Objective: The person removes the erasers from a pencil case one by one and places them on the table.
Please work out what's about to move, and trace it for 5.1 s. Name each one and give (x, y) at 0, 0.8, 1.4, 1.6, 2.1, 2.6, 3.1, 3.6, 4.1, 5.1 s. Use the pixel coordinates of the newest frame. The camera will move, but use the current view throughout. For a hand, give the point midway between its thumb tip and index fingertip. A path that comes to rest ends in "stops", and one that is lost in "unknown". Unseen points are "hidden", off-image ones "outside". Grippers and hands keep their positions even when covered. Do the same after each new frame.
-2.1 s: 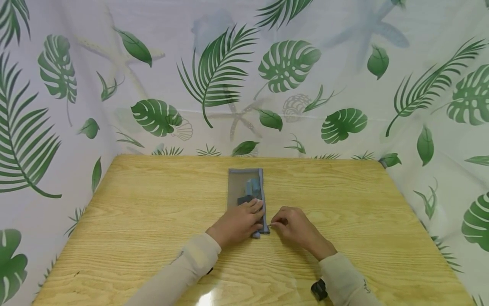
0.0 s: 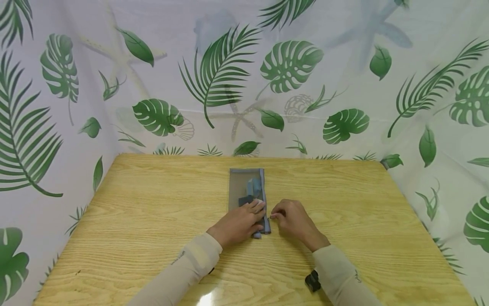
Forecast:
right hand: (278, 209) (277, 205) (277, 203) stops

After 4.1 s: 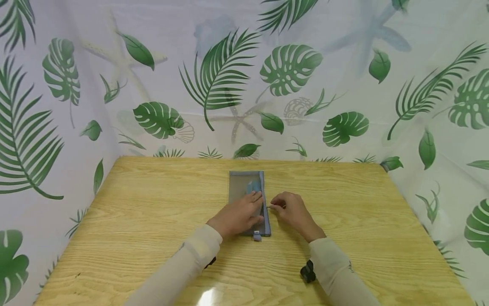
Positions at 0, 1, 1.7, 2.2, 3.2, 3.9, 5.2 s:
right hand: (276, 201) (277, 203) (278, 199) (278, 197) (278, 195) (278, 192) (277, 189)

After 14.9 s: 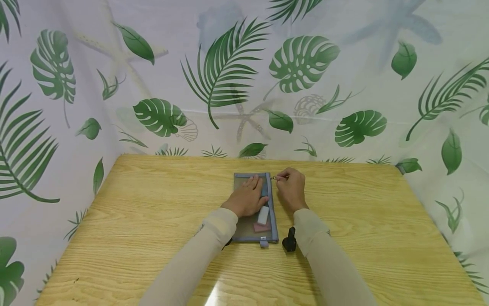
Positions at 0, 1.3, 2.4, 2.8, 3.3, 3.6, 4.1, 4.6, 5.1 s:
right hand: (283, 175) (283, 172) (283, 171) (282, 171) (281, 172) (282, 173) (289, 174) (292, 186) (294, 190)

